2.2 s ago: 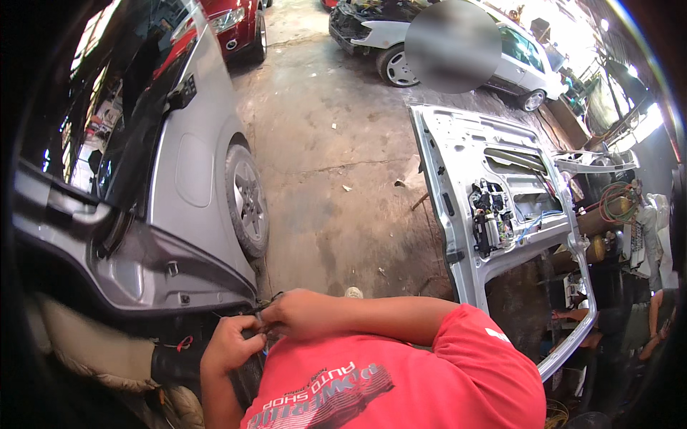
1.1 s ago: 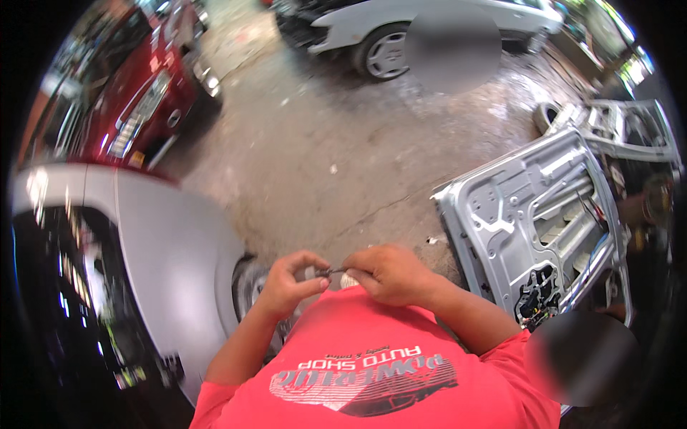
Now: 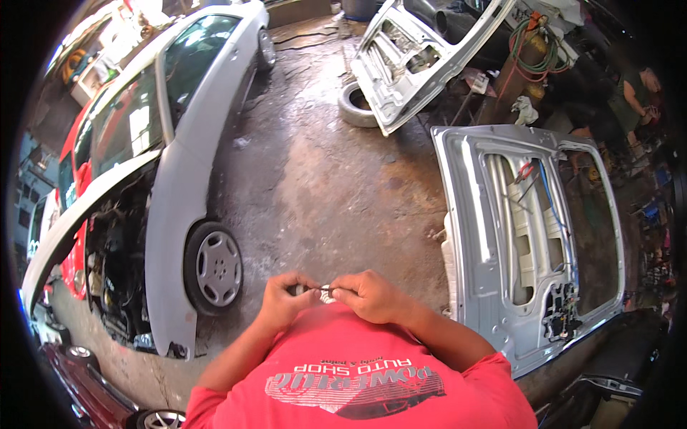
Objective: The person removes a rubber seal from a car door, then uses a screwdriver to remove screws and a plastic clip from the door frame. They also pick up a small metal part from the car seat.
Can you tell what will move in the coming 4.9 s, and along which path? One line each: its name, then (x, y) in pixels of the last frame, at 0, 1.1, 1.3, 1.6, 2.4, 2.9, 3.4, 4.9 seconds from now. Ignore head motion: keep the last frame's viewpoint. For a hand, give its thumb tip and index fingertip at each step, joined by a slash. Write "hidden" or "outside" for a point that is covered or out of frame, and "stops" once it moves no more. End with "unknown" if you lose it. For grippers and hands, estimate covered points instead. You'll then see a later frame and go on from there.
stubby black and silver screwdriver: (303, 290) (348, 39) hidden hidden hidden (491, 28) (513, 78) hidden
dark screwdriver bit: (325, 289) hidden hidden hidden (473, 41) hidden hidden hidden
left hand: (319, 296)/(315, 292) (357, 46)/(358, 43) (371, 35)/(373, 31) (405, 32)/(408, 29) (471, 40)/(472, 41) (484, 30)/(493, 22) (444, 36)/(448, 35) (428, 40)/(427, 34)
right hand: (337, 295)/(333, 294) (369, 43)/(370, 48) (379, 35)/(379, 40) (415, 34)/(413, 38) (476, 42)/(477, 44) (486, 29)/(492, 29) (515, 76)/(517, 78) (420, 143)/(422, 145)

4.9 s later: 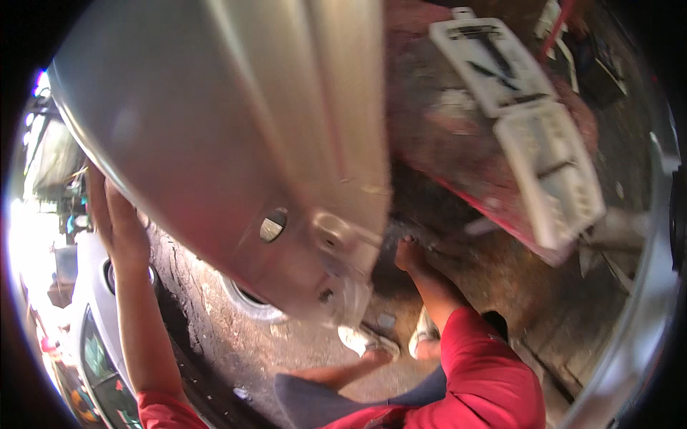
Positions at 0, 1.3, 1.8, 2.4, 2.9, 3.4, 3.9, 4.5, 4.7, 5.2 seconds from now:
left hand: (116, 171)/(107, 138) (134, 182)/(125, 149) (148, 128)/(154, 99) (228, 390)/(233, 357) outside/(143, 415) unknown
right hand: (401, 249)/(405, 240) (378, 197)/(384, 193) (390, 222)/(396, 218) (314, 392)/(321, 381) outside unknown

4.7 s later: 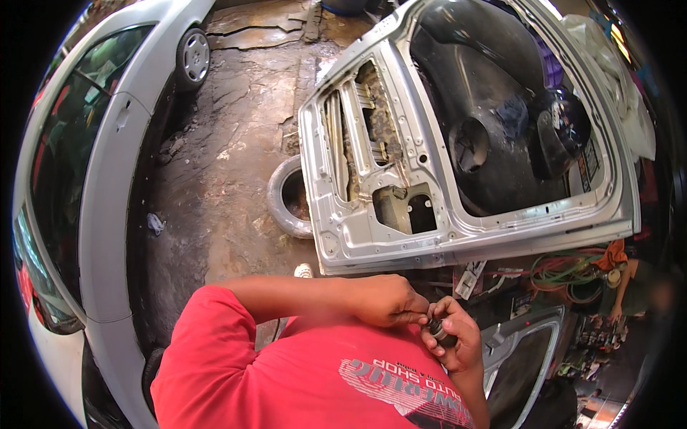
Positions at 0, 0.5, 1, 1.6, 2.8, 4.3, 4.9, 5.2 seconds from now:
stubby black and silver screwdriver: (440, 331) (494, 339) (517, 328) (526, 311) (528, 307) (529, 316) (534, 317) (538, 315)
dark screwdriver bit: hidden hidden hidden (522, 300) (526, 300) hidden (529, 306) (544, 291)
left hand: (422, 322)/(412, 318) (482, 333)/(469, 329) (516, 327)/(519, 318) (516, 309)/(520, 299) (521, 297)/(525, 295) (523, 305)/(525, 300) (526, 304)/(527, 301) (531, 305)/(531, 301)
right hand: (447, 323)/(440, 314) (499, 330)/(492, 324) (523, 315)/(520, 311) (523, 314)/(522, 303) (537, 306)/(522, 300) (523, 314)/(523, 308) (527, 313)/(527, 308) (532, 310)/(533, 305)

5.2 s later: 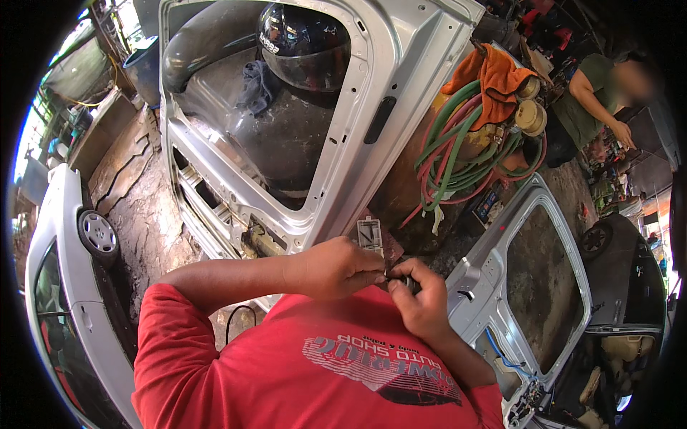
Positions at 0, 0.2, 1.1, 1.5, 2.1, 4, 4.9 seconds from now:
stubby black and silver screwdriver: (408, 283) (401, 281) (419, 133) (420, 137) (424, 138) (414, 116) (422, 128)
dark screwdriver bit: (391, 246) (394, 222) (406, 111) stops
left hand: (373, 285)/(372, 277) (376, 278)/(372, 272) (397, 122)/(351, 58) stops
right hand: (393, 282)/(390, 275) (391, 278)/(386, 272) (416, 120)/(414, 115) (418, 119)/(413, 114) (411, 114)/(407, 114) (406, 113)/(414, 110) (417, 106)/(413, 112)

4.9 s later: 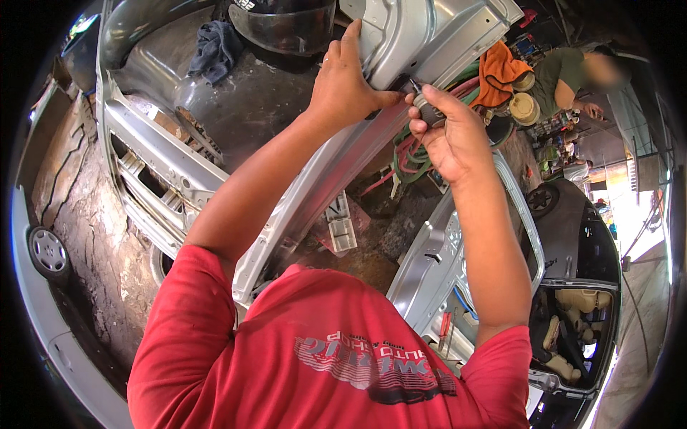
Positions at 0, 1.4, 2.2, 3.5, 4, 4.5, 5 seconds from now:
stubby black and silver screwdriver: (428, 108) (421, 104) (422, 103) hidden (425, 102) (426, 104) (412, 93)
right hand: (428, 86)/(418, 90) (409, 99)/(417, 83) (420, 97)/(424, 89) (418, 103)/(419, 78) (421, 93)/(414, 86) (414, 96)/(415, 84) (422, 93)/(420, 85)

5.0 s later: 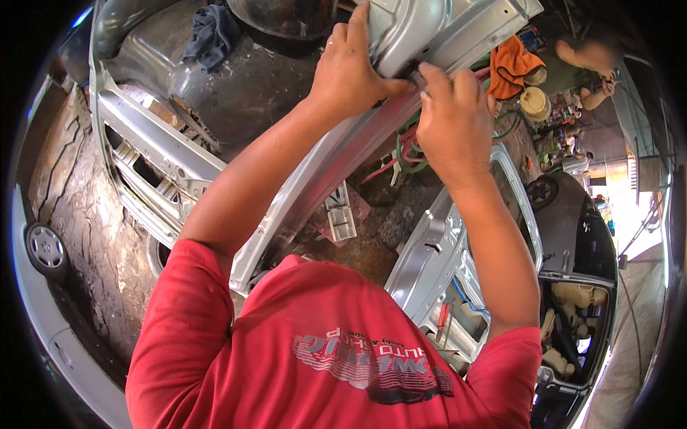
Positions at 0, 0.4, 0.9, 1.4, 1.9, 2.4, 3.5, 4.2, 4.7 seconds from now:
stubby black and silver screwdriver: (421, 80) (424, 86) (428, 94) (457, 149) (429, 236) (418, 242) (404, 250) (396, 280) (381, 272)
dark screwdriver bit: (420, 73) (419, 73) (419, 74) (450, 131) (425, 225) (415, 232) (400, 242) (390, 273) hidden
left hand: (397, 85)/(356, 1) (396, 82)/outside (393, 79)/(373, 4) (414, 71)/(416, 62) (397, 67)/(420, 49) (391, 60)/(399, 51) (376, 178)/(377, 171) (341, 231)/(340, 218) (367, 269)/(356, 276)
right hand: (432, 81)/(429, 72) (423, 82)/(428, 67) (413, 87)/(431, 69) (447, 143)/(446, 139) (424, 230)/(422, 226) (414, 238)/(411, 235) (399, 248)/(396, 246) (390, 281)/(389, 276) (379, 274)/(378, 261)

